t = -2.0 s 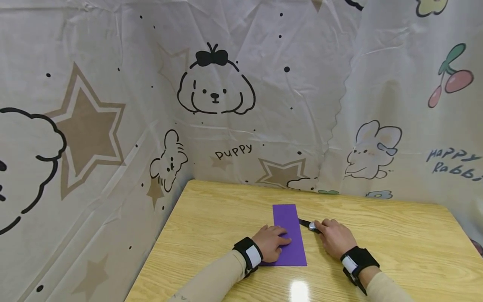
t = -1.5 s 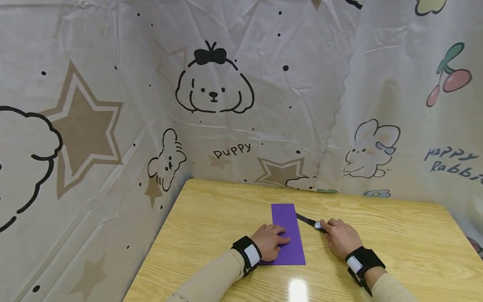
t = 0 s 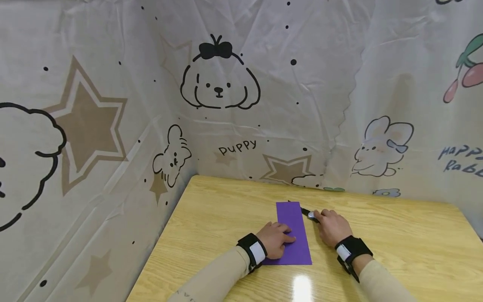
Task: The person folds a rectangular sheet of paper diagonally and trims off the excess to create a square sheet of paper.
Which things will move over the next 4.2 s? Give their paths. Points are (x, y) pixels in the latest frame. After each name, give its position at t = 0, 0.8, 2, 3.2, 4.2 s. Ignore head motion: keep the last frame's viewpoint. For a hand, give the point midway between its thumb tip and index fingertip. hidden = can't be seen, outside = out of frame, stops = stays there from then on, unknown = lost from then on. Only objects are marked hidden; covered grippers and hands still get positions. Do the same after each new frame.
black and silver utility knife: (311, 215) (350, 225) (382, 246) stops
large purple paper sheet: (292, 237) (278, 261) (281, 249) (279, 248) (283, 243)
left hand: (283, 238) (283, 238) (280, 238) (275, 245) (277, 244)
right hand: (308, 216) (345, 230) (288, 230) (275, 235) (293, 235)

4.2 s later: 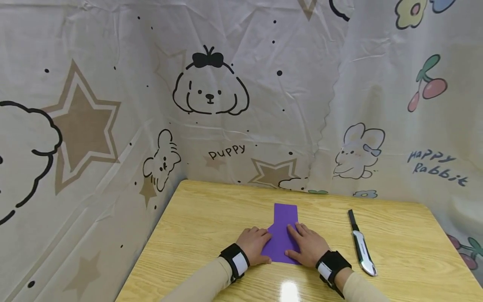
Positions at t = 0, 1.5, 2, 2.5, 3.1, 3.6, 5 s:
large purple paper sheet: (271, 243) (274, 231) (277, 233) (278, 235) (278, 237) (279, 237) (278, 215)
narrow purple paper strip: (286, 231) (309, 229) (326, 233) stops
left hand: (265, 244) (279, 244) (280, 244) (272, 238) (272, 236) (273, 237) (237, 204)
right hand: (280, 235) (292, 233) (308, 235) (310, 235) (281, 222) (284, 214) (294, 200)

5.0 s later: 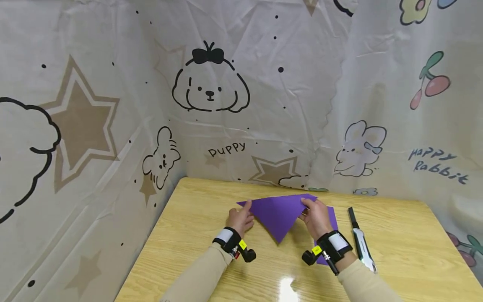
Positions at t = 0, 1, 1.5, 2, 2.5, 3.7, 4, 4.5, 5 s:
large purple paper sheet: (278, 213) (270, 226) (272, 230) (276, 230) (279, 229) stops
left hand: (237, 202) (247, 196) (252, 194) (264, 207) (273, 231) (273, 234) (273, 228) (261, 211) unknown
right hand: (295, 198) (308, 213) (276, 230) (277, 221) (276, 228) (285, 246) stops

